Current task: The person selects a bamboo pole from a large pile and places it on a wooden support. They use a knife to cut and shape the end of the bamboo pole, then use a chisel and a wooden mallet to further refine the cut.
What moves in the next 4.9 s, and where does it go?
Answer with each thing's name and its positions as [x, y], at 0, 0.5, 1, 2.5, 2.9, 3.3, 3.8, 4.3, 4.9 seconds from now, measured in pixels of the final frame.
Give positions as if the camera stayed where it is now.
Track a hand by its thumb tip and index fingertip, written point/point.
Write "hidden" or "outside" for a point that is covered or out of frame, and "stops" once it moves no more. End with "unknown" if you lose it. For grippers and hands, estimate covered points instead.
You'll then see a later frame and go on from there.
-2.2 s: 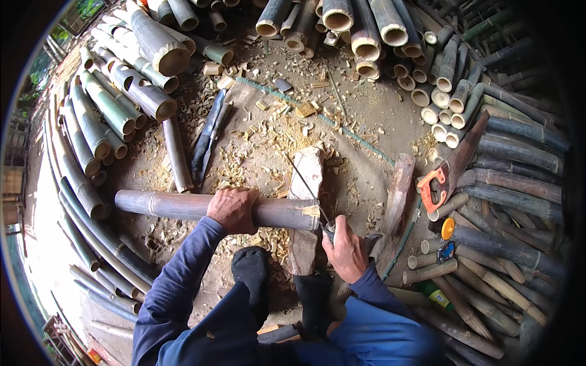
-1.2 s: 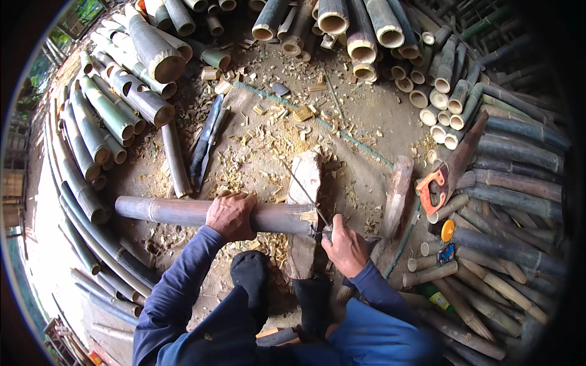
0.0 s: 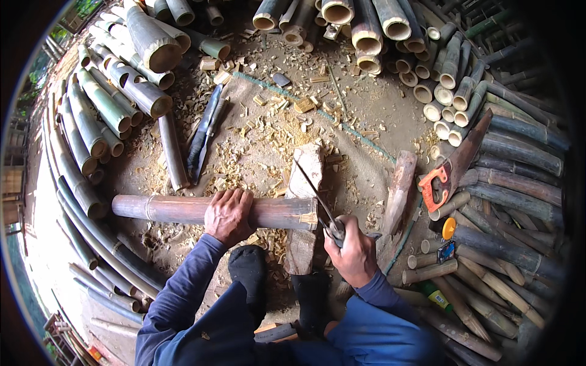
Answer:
long machete with dark handle: [321, 203] [322, 198] [323, 197] [314, 196] [313, 197] [329, 199] [327, 198] [313, 195] [318, 197]
left hand: [251, 216]/[249, 197] [253, 212]/[252, 193] [253, 222]/[254, 189] [246, 221]/[244, 197] [244, 217]/[242, 196] [245, 228]/[244, 192] [243, 221]/[238, 204] [243, 224]/[237, 206] [244, 221]/[240, 202]

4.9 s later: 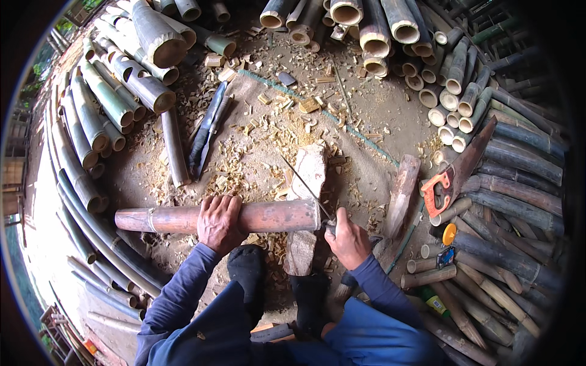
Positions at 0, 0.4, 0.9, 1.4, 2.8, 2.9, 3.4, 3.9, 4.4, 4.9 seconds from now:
long machete with dark handle: [315, 199] [321, 198] [314, 199] [326, 211] [314, 198] [314, 196] [322, 204] [322, 200] [324, 201] [317, 198]
left hand: [241, 222]/[237, 203] [241, 223]/[236, 199] [237, 231]/[234, 198] [230, 220]/[230, 204] [232, 219]/[230, 201] [232, 221]/[229, 203] [233, 220]/[232, 198] [232, 220]/[230, 199] [232, 228]/[230, 200] [232, 229]/[229, 209]
right hand: [326, 231]/[338, 219] [331, 229]/[341, 218] [327, 235]/[337, 225] [330, 239]/[344, 227] [332, 232]/[343, 220] [330, 234]/[342, 221] [335, 230]/[344, 218] [336, 230]/[345, 218] [338, 231]/[349, 217] [334, 230]/[344, 218]

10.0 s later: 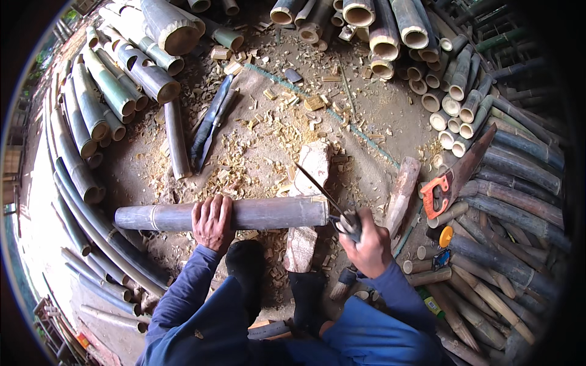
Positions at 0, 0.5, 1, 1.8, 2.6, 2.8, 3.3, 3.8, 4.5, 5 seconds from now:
purplish-brown bamboo pole: [222, 215] [224, 213] [218, 216] [124, 86] [103, 222] [105, 237] [102, 239] [118, 218] [133, 163] [285, 213]
long machete with dark handle: [331, 202] [335, 197] [331, 194] [353, 201] [261, 152] [249, 142] [244, 152] [298, 163] [373, 177] [373, 177]
pale wooden support block: [307, 206] [307, 206] [307, 206] [307, 206] [307, 206] [307, 206] [307, 206] [307, 206] [308, 203] [280, 165]
left hand: [226, 216]/[228, 196] [234, 222]/[231, 201] [232, 218]/[225, 199] [151, 166]/[152, 124] [129, 231]/[108, 162] [159, 252]/[118, 171] [160, 245]/[122, 171] [171, 204]/[119, 160] [187, 213]/[156, 164] [298, 242]/[279, 209]
right hand: [343, 228]/[354, 217] [351, 226]/[360, 215] [346, 232]/[358, 223] [338, 233]/[345, 228] [276, 209]/[291, 181] [264, 200]/[279, 173] [257, 200]/[272, 176] [300, 199]/[314, 186] [295, 234]/[331, 204] [327, 188]/[322, 156]

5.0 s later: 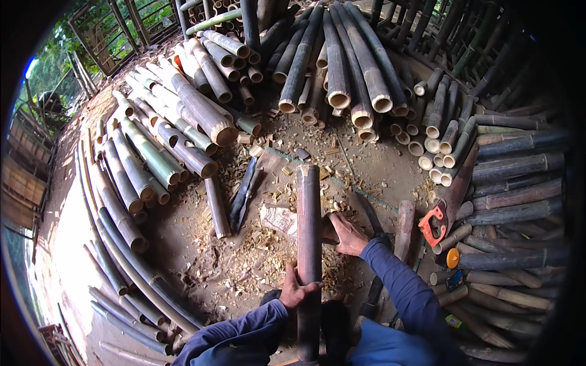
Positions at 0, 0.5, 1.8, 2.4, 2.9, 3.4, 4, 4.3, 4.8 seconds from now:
purplish-brown bamboo pole: [309, 259] [314, 266] [315, 272] [316, 266] stops
curved billhook with wrapped wooden handle: [375, 293] [375, 293] [412, 282] [337, 225] [339, 215] [347, 198] [341, 214] [341, 209] [334, 211]
left hand: [322, 284]/[304, 261] [326, 290]/[309, 274] [192, 280]/[192, 276] [316, 207]/[299, 189] [328, 203]/[322, 197] [330, 192]/[319, 195] [333, 201]/[323, 197] [334, 193]/[318, 205] [325, 200]/[319, 192]
right hand: [342, 240]/[335, 215] [341, 236]/[336, 216] [408, 282]/[409, 275] [336, 217]/[332, 223] [338, 211]/[337, 220] [349, 189]/[346, 198] [341, 209]/[339, 218] [342, 204]/[338, 210] [333, 209]/[334, 216]

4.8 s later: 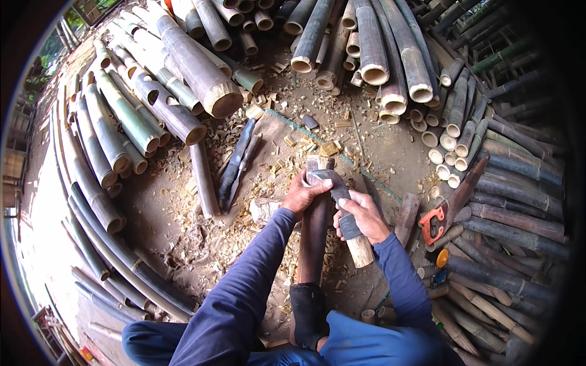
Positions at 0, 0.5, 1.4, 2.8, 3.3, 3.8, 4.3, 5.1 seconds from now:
curved billhook with wrapped wooden handle: [342, 203] [346, 196] [343, 205] [343, 187] [347, 185] [353, 211] [342, 209] [342, 203]
left hand: [331, 184]/[321, 169] [332, 183]/[312, 161] [337, 191]/[313, 155] [333, 177]/[313, 155] [337, 168]/[305, 153] [317, 162]/[304, 155] [334, 187]/[310, 155] [334, 180]/[311, 155]
right hand: [341, 199]/[339, 205] [347, 191]/[342, 197] [344, 200]/[340, 209] [344, 178]/[336, 184] [351, 176]/[345, 182] [355, 203]/[349, 209] [341, 200]/[336, 207] [341, 197]/[336, 201]

